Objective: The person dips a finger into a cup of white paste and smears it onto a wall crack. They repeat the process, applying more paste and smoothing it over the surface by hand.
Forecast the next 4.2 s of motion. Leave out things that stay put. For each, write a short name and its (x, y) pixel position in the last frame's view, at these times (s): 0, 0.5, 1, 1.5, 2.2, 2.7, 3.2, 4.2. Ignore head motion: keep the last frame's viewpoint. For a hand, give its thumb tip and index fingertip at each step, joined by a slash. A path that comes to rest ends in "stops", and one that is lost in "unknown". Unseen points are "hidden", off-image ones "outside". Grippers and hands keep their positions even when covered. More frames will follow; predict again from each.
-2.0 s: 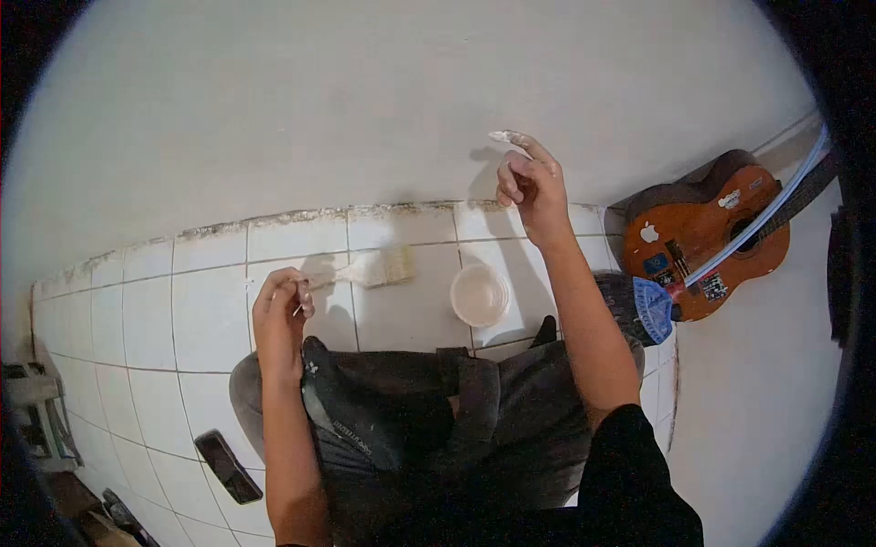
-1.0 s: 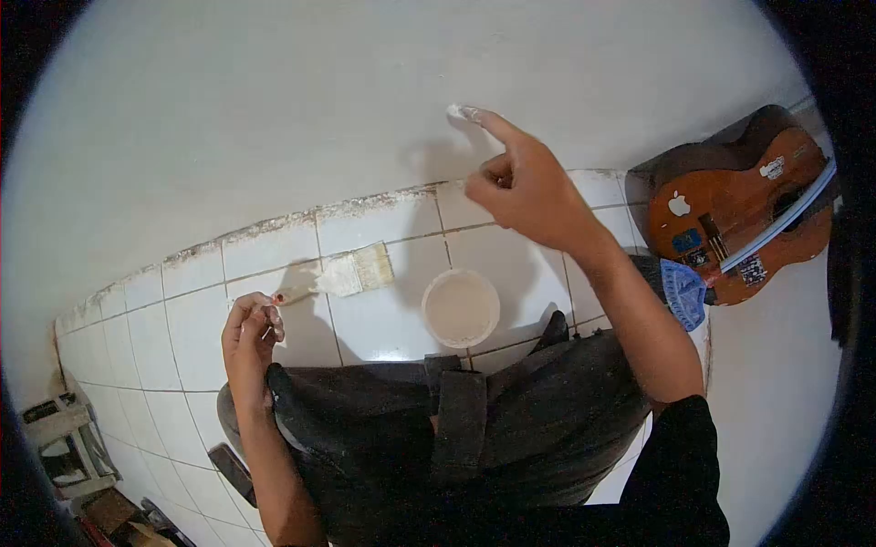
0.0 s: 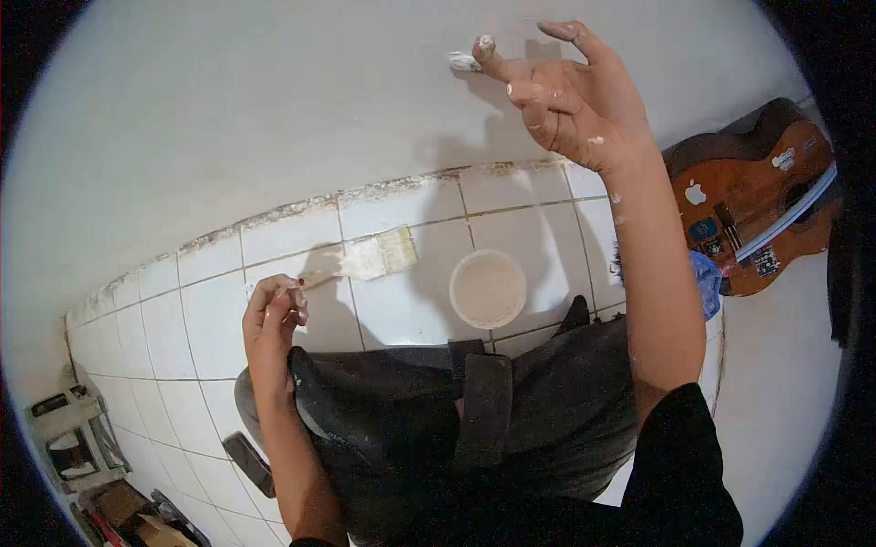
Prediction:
left hand: (283, 290)/(294, 286) (286, 294)/(298, 289) (300, 287)/(308, 283) (301, 289)/(310, 284) (305, 298)/(307, 285) (504, 333)/(492, 274) (501, 294)/(478, 246) (510, 311)/(472, 244)
right hand: (532, 20)/(475, 45) (508, 154)/(491, 77) (522, 124)/(471, 89) (524, 113)/(472, 68) (586, 264)/(575, 225) (544, 255)/(524, 243) (560, 255)/(527, 228) (554, 254)/(535, 225)

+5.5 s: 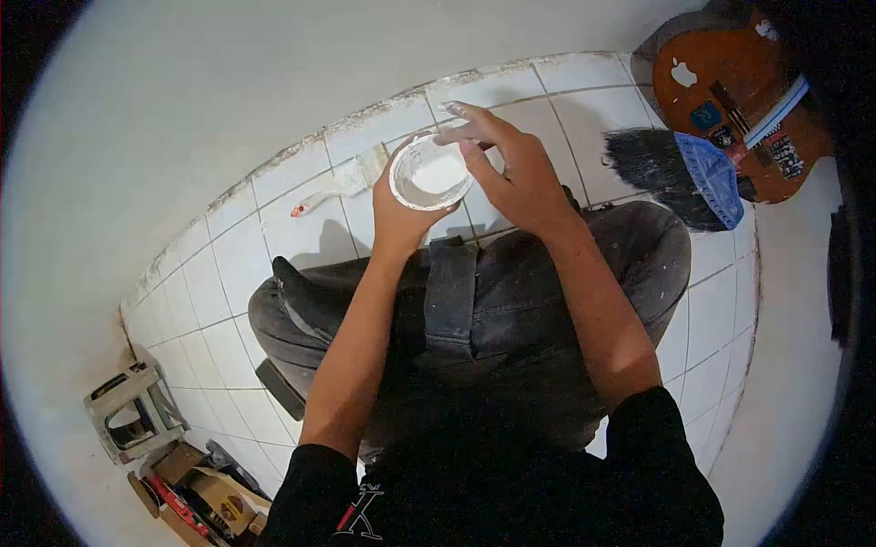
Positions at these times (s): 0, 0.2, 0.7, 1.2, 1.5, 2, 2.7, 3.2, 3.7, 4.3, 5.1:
right hand: (465, 147)/(457, 111) (463, 156)/(456, 113) (459, 170)/(451, 117) (465, 168)/(456, 113) (459, 170)/(448, 124) (466, 166)/(452, 118) (422, 207)/(433, 158) (429, 211)/(429, 150) (422, 216)/(423, 151) (419, 225)/(413, 160) (422, 228)/(400, 179)

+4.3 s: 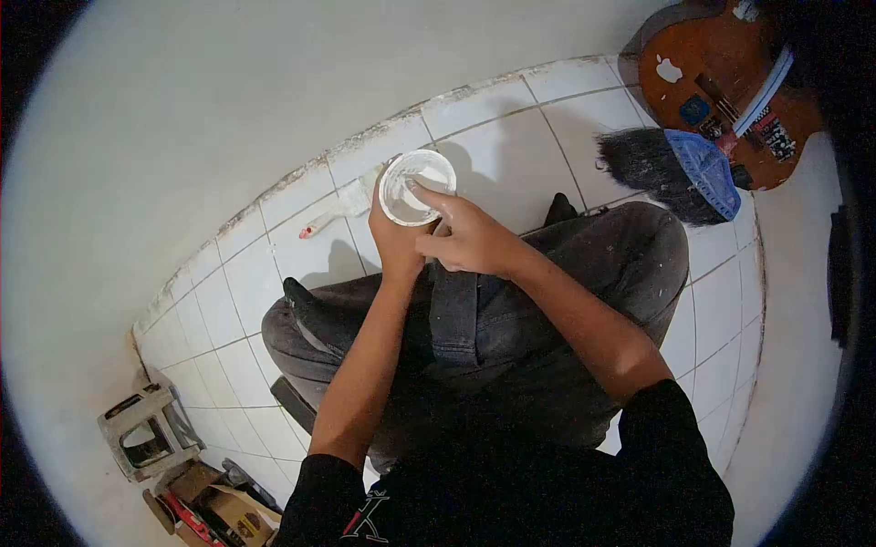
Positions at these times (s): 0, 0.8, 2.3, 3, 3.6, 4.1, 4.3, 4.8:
left hand: (439, 197)/(398, 162) (444, 200)/(399, 156) (433, 213)/(383, 170) (351, 218)/(313, 201) (355, 233)/(322, 206) (349, 252)/(307, 224) (245, 339)/(212, 306) (191, 386)/(182, 373)
right hand: (419, 241)/(411, 179) (422, 244)/(400, 198) (515, 127)/(465, 126) (531, 136)/(494, 130) (530, 144)/(500, 142) (531, 153)/(494, 150) (529, 146)/(492, 142) (270, 283)/(261, 234)

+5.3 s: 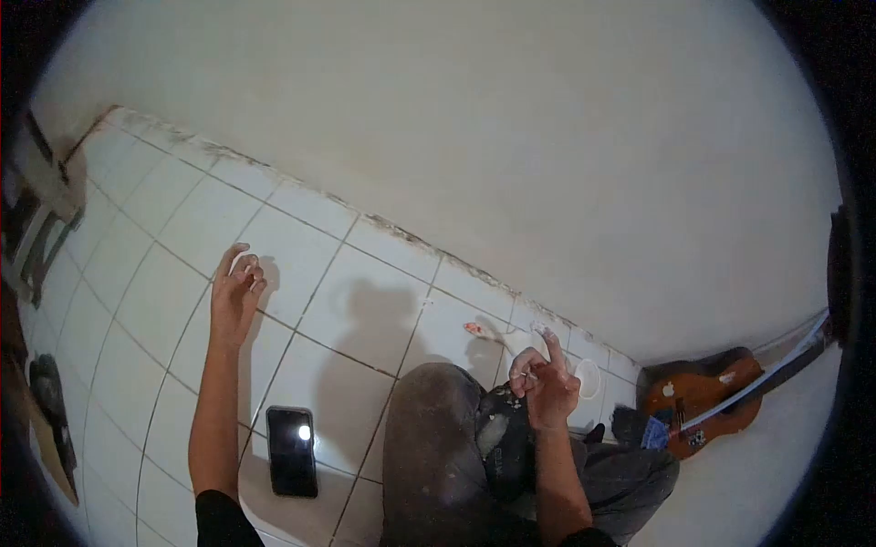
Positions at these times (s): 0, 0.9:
left hand: (244, 271)/(247, 245) (269, 277)/(277, 289)
right hand: (573, 368)/(541, 326) (476, 284)/(506, 255)

